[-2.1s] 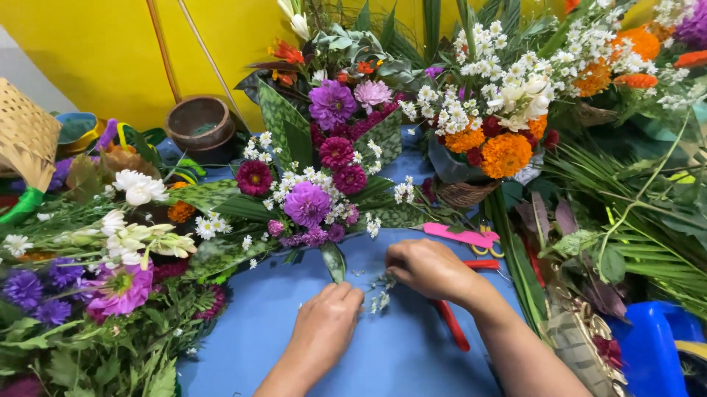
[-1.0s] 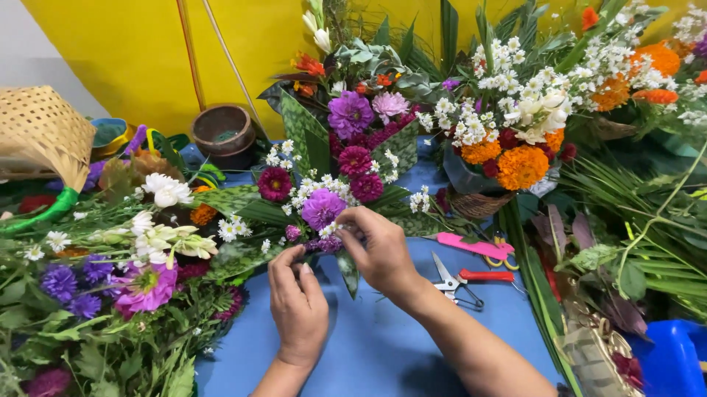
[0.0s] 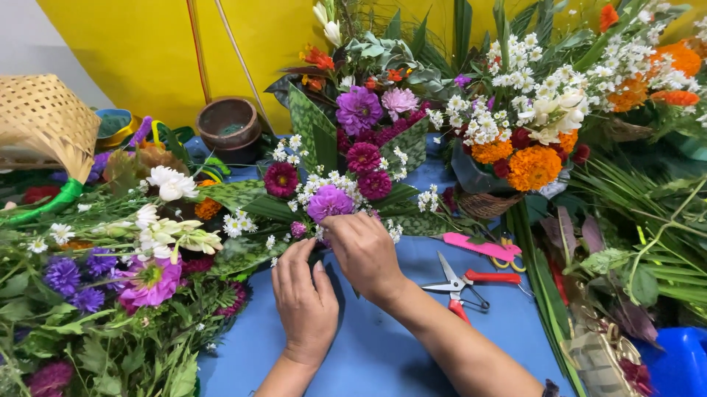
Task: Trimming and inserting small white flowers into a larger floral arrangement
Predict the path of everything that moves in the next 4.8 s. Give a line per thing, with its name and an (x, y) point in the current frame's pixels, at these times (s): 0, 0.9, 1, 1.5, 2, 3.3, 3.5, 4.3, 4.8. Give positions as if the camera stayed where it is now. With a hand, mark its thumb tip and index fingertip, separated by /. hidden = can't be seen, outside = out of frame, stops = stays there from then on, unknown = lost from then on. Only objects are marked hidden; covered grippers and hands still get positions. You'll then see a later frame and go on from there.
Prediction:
small white flower sprig: (404, 290) (404, 290) (404, 290) (404, 290) (404, 290) (396, 253) (399, 251) (367, 259) (347, 229)
left hand: (315, 264)/(312, 240) (321, 264)/(315, 235) (322, 263)/(317, 236) (321, 263)/(315, 237) (327, 266)/(325, 241) (336, 269)/(325, 238) (339, 269)/(330, 243) (351, 273)/(354, 273) (335, 263)/(328, 242)
right hand: (328, 229)/(323, 223) (341, 230)/(331, 226) (343, 229)/(333, 226) (401, 264)/(405, 260) (419, 290)/(414, 271) (403, 258)/(399, 251) (404, 252)/(397, 246) (369, 268)/(370, 255) (352, 233)/(351, 230)

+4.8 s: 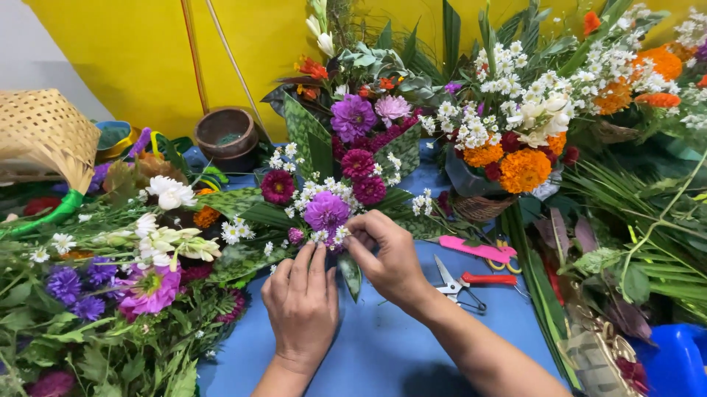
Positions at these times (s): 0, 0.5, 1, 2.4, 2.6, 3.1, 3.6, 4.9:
small white flower sprig: (341, 234) (314, 225) (305, 228) hidden hidden hidden hidden hidden
left hand: (331, 268)/(323, 247) (323, 263)/(313, 241) (326, 263)/(312, 242) (324, 263)/(310, 241) (325, 263)/(311, 243) (325, 264)/(310, 241) (327, 266)/(311, 242) (326, 265)/(313, 246)
right hand: (347, 237)/(345, 235) (322, 219)/(321, 215) (315, 221)/(312, 221) (315, 234)/(310, 231) (319, 233)/(310, 227) (315, 235)/(303, 229) (324, 230)/(312, 223) (320, 219)/(308, 213)

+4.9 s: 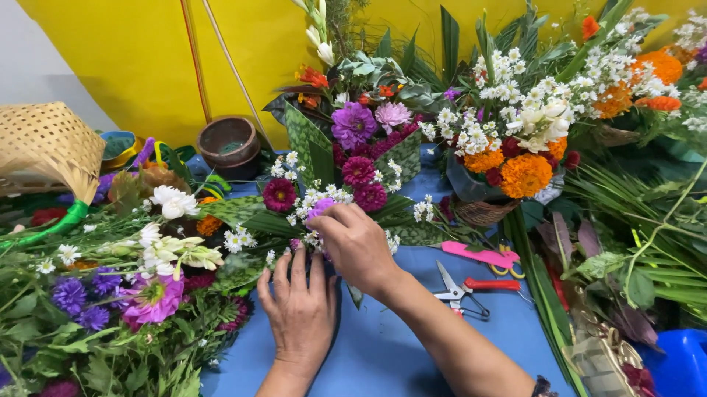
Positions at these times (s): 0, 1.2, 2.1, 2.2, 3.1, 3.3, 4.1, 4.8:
left hand: (330, 272)/(317, 253) (331, 274)/(315, 250) (331, 278)/(311, 247) (332, 277)/(313, 247) (334, 276)/(310, 239) (335, 275)/(305, 238) (395, 320)/(393, 321) (387, 314)/(387, 311)
right hand: (323, 226)/(311, 220) (325, 236)/(310, 228) (323, 239)/(310, 233) (321, 239)/(310, 230) (391, 210)/(375, 197) (400, 215)/(385, 203) (530, 311)/(504, 285) (546, 307)/(527, 275)

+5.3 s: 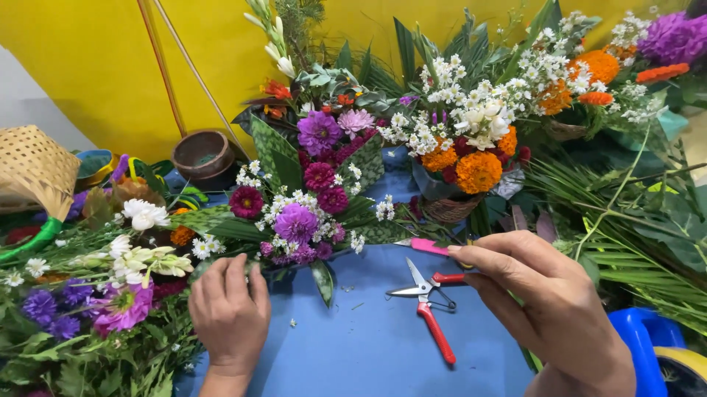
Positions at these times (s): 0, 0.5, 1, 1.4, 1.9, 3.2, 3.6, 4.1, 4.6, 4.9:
left hand: (253, 265)/(243, 257) (234, 261)/(217, 248) (244, 261)/(226, 246) (230, 261)/(225, 261) (247, 266)/(235, 262) (240, 263)/(227, 251) (233, 263)/(227, 255) (52, 286)/(12, 272) (30, 264)/(17, 259) (12, 310)/outside
right hand: (476, 279)/(459, 251) (470, 281)/(449, 251) (463, 280)/(442, 250) (457, 283)/(434, 253) (448, 282)/(427, 256) (432, 287)/(414, 255) (433, 287)/(414, 254) (434, 290)/(412, 253) stops

